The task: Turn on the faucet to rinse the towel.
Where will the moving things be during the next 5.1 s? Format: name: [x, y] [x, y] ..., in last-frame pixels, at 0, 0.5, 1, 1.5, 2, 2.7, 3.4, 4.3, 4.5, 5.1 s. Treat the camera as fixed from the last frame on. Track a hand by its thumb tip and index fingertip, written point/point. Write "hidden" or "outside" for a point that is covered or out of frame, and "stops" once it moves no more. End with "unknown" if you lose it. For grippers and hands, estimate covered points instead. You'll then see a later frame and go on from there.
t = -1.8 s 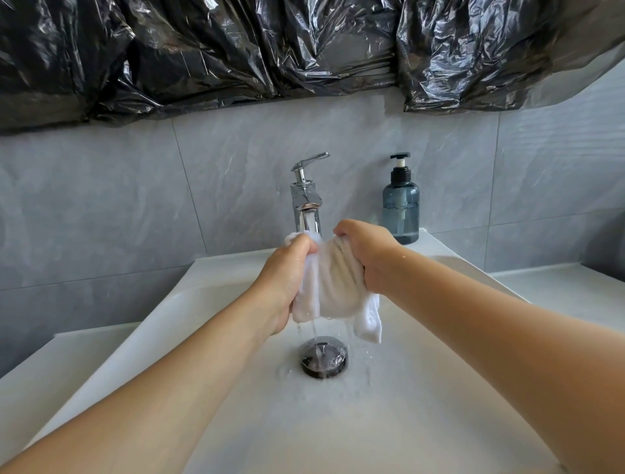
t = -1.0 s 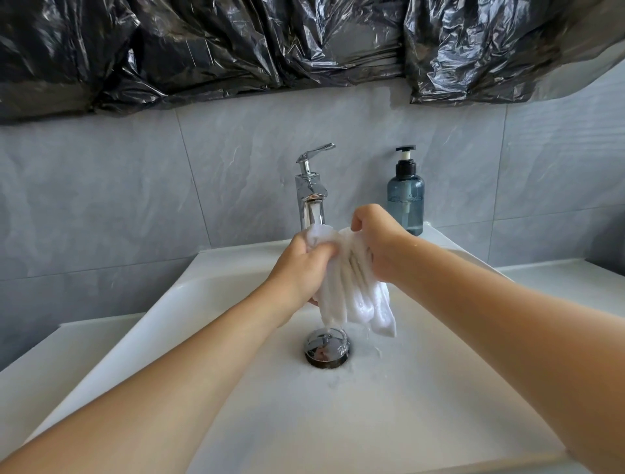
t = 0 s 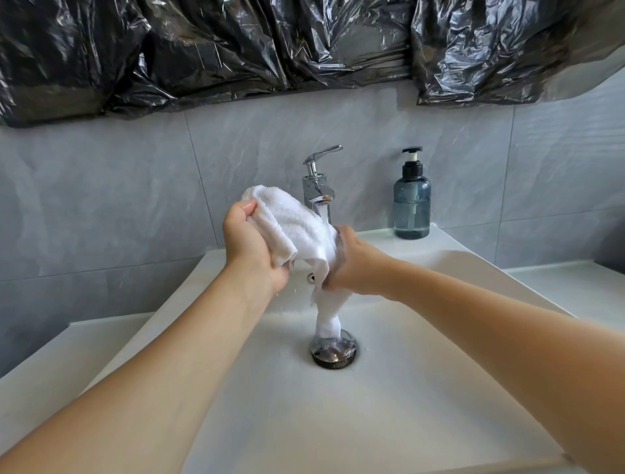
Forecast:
white towel: [305, 239] [321, 234] [330, 235] [327, 260] [333, 263] [317, 253] [323, 265] [348, 256] [351, 255] [336, 255]
left hand: [260, 203]/[279, 211] [309, 226]/[297, 208] [349, 240]/[289, 203] [329, 250]/[288, 229] [330, 253]/[295, 227] [298, 230]/[277, 215] [310, 245]/[299, 232] [334, 249]/[314, 209] [340, 235]/[312, 208] [322, 210]/[308, 234]
right hand: [318, 283]/[330, 235] [348, 237]/[344, 235] [342, 260]/[333, 251] [339, 256]/[334, 248] [359, 247]/[343, 239] [325, 231]/[324, 243] [329, 242]/[323, 247] [367, 218]/[371, 226] [373, 220]/[378, 226] [320, 221]/[335, 230]

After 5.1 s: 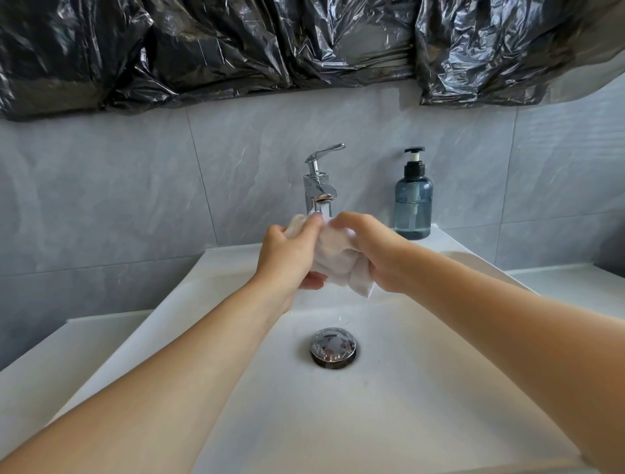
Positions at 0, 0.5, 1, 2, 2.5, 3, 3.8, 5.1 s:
white towel: [337, 254] [324, 268] [337, 273] [340, 261] [339, 273] [336, 267] [335, 270] [337, 253]
left hand: [324, 209]/[309, 233] [309, 220]/[317, 232] [321, 229]/[325, 243] [329, 232]/[321, 268] [323, 237]/[337, 276] [324, 229]/[334, 267] [313, 230]/[339, 276] [315, 255]/[321, 269]
right hand: [322, 219]/[337, 229] [344, 242]/[341, 261] [351, 233]/[351, 268] [364, 248]/[367, 260] [347, 230]/[338, 268] [342, 241]/[330, 256] [339, 237]/[332, 257] [354, 225]/[341, 234]

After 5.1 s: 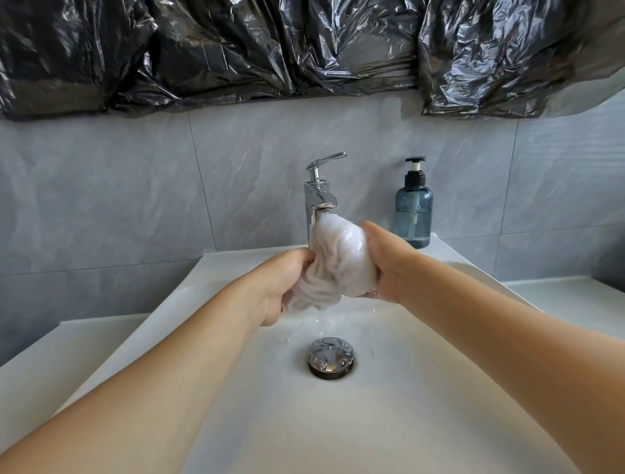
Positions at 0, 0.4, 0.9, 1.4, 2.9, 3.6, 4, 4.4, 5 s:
white towel: [336, 262] [334, 268] [333, 285] [336, 280] [337, 281] [334, 281] [331, 274] [342, 280] [342, 274]
left hand: [314, 264]/[320, 278] [304, 269]/[317, 279] [309, 250]/[308, 253] [321, 258]/[322, 268] [312, 255]/[319, 263] [297, 233]/[317, 244] [301, 226]/[319, 241] [320, 254]/[330, 252] [333, 236]/[320, 238]
right hand: [354, 234]/[341, 243] [350, 237]/[337, 258] [333, 246]/[339, 265] [328, 237]/[333, 256] [349, 239]/[344, 258] [343, 270]/[332, 283] [316, 310]/[312, 293] [337, 300]/[331, 289] [349, 261]/[338, 251]

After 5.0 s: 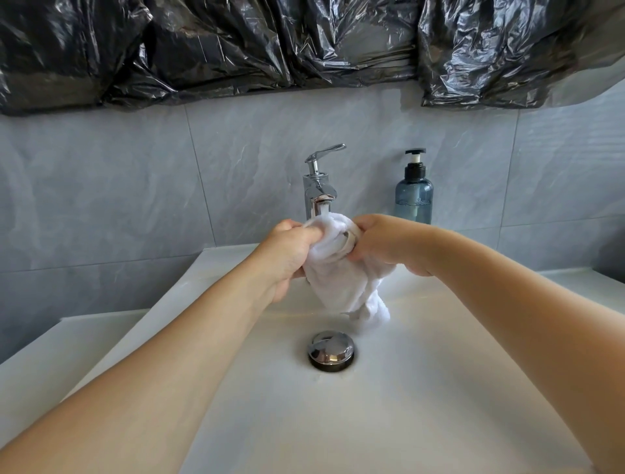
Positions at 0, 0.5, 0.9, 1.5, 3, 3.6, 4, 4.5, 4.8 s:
white towel: [342, 267] [342, 267] [344, 267] [344, 268] [335, 277] [328, 275] [320, 271] stops
left hand: [332, 229]/[319, 231] [321, 230]/[312, 230] [314, 223]/[310, 227] [332, 305]/[339, 286] [326, 226]/[327, 255] [316, 228]/[322, 249] [304, 234]/[309, 245] [296, 222]/[303, 235] [298, 222]/[304, 234]
right hand: [349, 253]/[338, 244] [355, 253]/[343, 249] [336, 247]/[349, 244] [332, 235]/[337, 243] [342, 241]/[332, 258] [336, 248]/[323, 253] [325, 244]/[320, 238] [316, 244]/[321, 232] [319, 246]/[322, 233]

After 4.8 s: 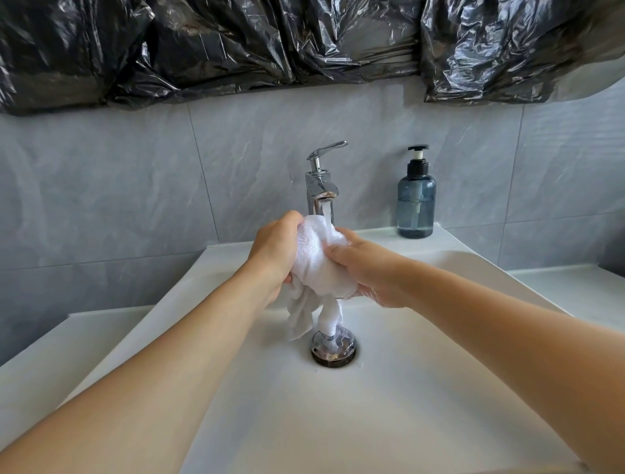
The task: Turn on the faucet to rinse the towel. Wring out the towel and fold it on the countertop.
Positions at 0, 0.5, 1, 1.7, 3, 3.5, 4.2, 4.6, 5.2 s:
white towel: [319, 269] [327, 268] [327, 268] [327, 268] [328, 267] [328, 267] [351, 280] [416, 356] [418, 363]
chrome faucet lever: [327, 149] [327, 149] [327, 149] [327, 149] [327, 149] [327, 149] [327, 149] [327, 149] [345, 148]
left hand: [300, 219]/[306, 231] [305, 223]/[317, 234] [305, 224]/[317, 235] [306, 223]/[317, 235] [306, 223]/[319, 236] [306, 223]/[319, 236] [326, 235]/[344, 259] [384, 326]/[389, 342] [339, 156]/[341, 157]
right hand: [321, 243]/[324, 230] [332, 241]/[321, 235] [332, 240]/[320, 234] [333, 239]/[320, 233] [333, 236]/[321, 235] [333, 239]/[322, 234] [354, 244]/[353, 256] [432, 334]/[434, 338] [365, 297]/[362, 298]

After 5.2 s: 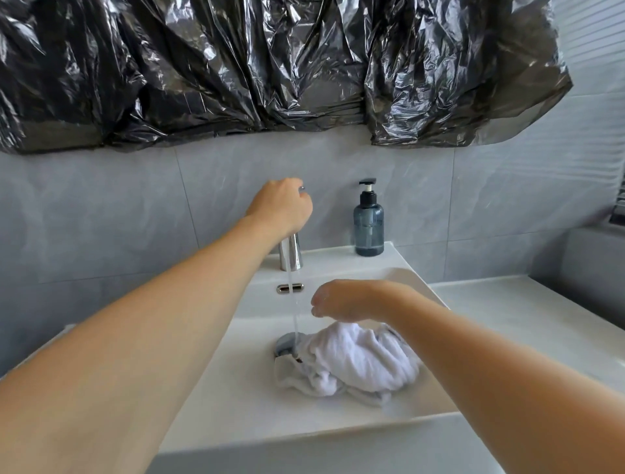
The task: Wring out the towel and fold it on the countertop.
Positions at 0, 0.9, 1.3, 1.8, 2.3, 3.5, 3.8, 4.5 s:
white towel: [353, 360] [328, 361] [314, 345] [321, 352] [329, 374] [336, 367] [328, 359] [317, 356]
chrome faucet lever: [301, 189] [288, 194] stops
left hand: [294, 196]/[299, 195] [261, 305]/[248, 298] [246, 229]/[253, 231] [265, 229]/[259, 243] [253, 242]/[232, 271] [285, 326]/[276, 321] [251, 267]/[253, 266] [260, 261]/[260, 251]
right hand: [313, 309]/[315, 309] [342, 343]/[322, 329] [311, 312]/[319, 329] [289, 299]/[303, 307] [298, 327]/[306, 346] [312, 312]/[312, 312] [304, 315]/[304, 306] [295, 328]/[285, 328]

